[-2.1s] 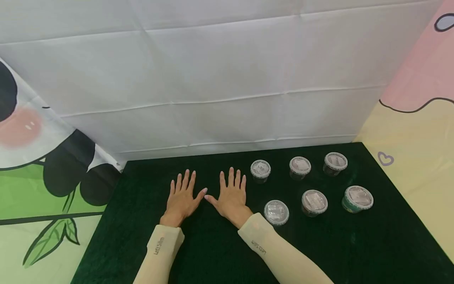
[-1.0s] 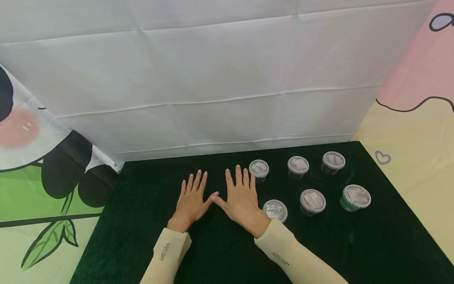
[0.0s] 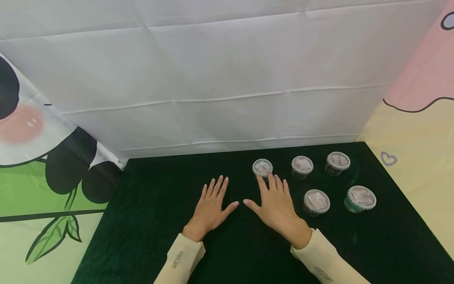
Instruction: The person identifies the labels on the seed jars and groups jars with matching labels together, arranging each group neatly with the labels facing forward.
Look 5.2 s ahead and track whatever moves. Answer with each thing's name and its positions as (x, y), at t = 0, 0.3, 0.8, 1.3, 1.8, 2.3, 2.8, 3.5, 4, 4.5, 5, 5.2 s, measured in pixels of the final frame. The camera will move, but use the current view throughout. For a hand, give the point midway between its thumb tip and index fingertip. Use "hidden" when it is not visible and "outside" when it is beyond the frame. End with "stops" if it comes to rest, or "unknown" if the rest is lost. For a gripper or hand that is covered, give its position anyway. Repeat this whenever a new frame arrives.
green-labeled seed jar: (278, 212) (278, 212) (278, 212) (278, 212) (278, 212) (277, 211) (276, 209) (267, 200) (260, 195) (257, 194) stops
right hand: (246, 188) (257, 189) (266, 195) (273, 204) (274, 209) (274, 211) (272, 209) (265, 199) (260, 192) (257, 190) (254, 188) (253, 187)

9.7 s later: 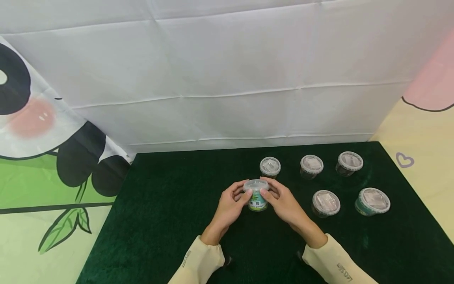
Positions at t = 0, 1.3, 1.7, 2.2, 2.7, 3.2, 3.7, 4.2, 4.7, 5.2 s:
green-labeled seed jar: (256, 195) (247, 190) (245, 190) (239, 187) (216, 180) (195, 178) (183, 175) (180, 171) stops
left hand: (244, 184) (233, 180) (231, 180) (225, 177) (202, 172) (181, 171) (170, 170) stops
right hand: (255, 183) (246, 177) (245, 177) (240, 175) (215, 169) (193, 168) (181, 167) stops

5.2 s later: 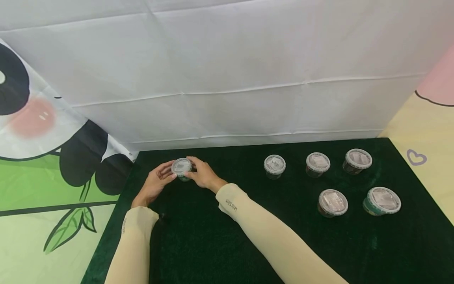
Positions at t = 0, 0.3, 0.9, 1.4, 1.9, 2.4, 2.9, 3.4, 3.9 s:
left hand: (170, 167) (170, 168) (164, 166) (157, 155) (173, 153) (196, 157) (218, 161) (233, 163) (244, 163)

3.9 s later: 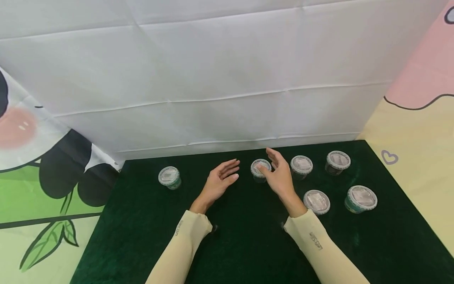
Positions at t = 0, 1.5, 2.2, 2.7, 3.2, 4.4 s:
purple-labeled seed jar: (260, 170) (261, 171) (253, 177) (248, 179) stops
left hand: (231, 167) (248, 169) (240, 173) (236, 174) stops
right hand: (256, 156) (259, 169) (252, 171) (246, 173) stops

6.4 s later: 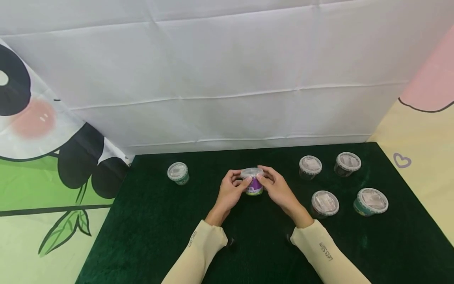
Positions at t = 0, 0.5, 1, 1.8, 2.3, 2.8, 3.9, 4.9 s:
purple-labeled seed jar: (253, 181) (253, 183) (253, 183) (250, 183) (238, 175) (224, 170) stops
left hand: (241, 173) (241, 174) (241, 174) (238, 174) (226, 166) (211, 163) (213, 167) (209, 163)
right hand: (252, 170) (253, 170) (253, 171) (250, 172) (236, 165) (222, 161) (222, 165) (233, 159)

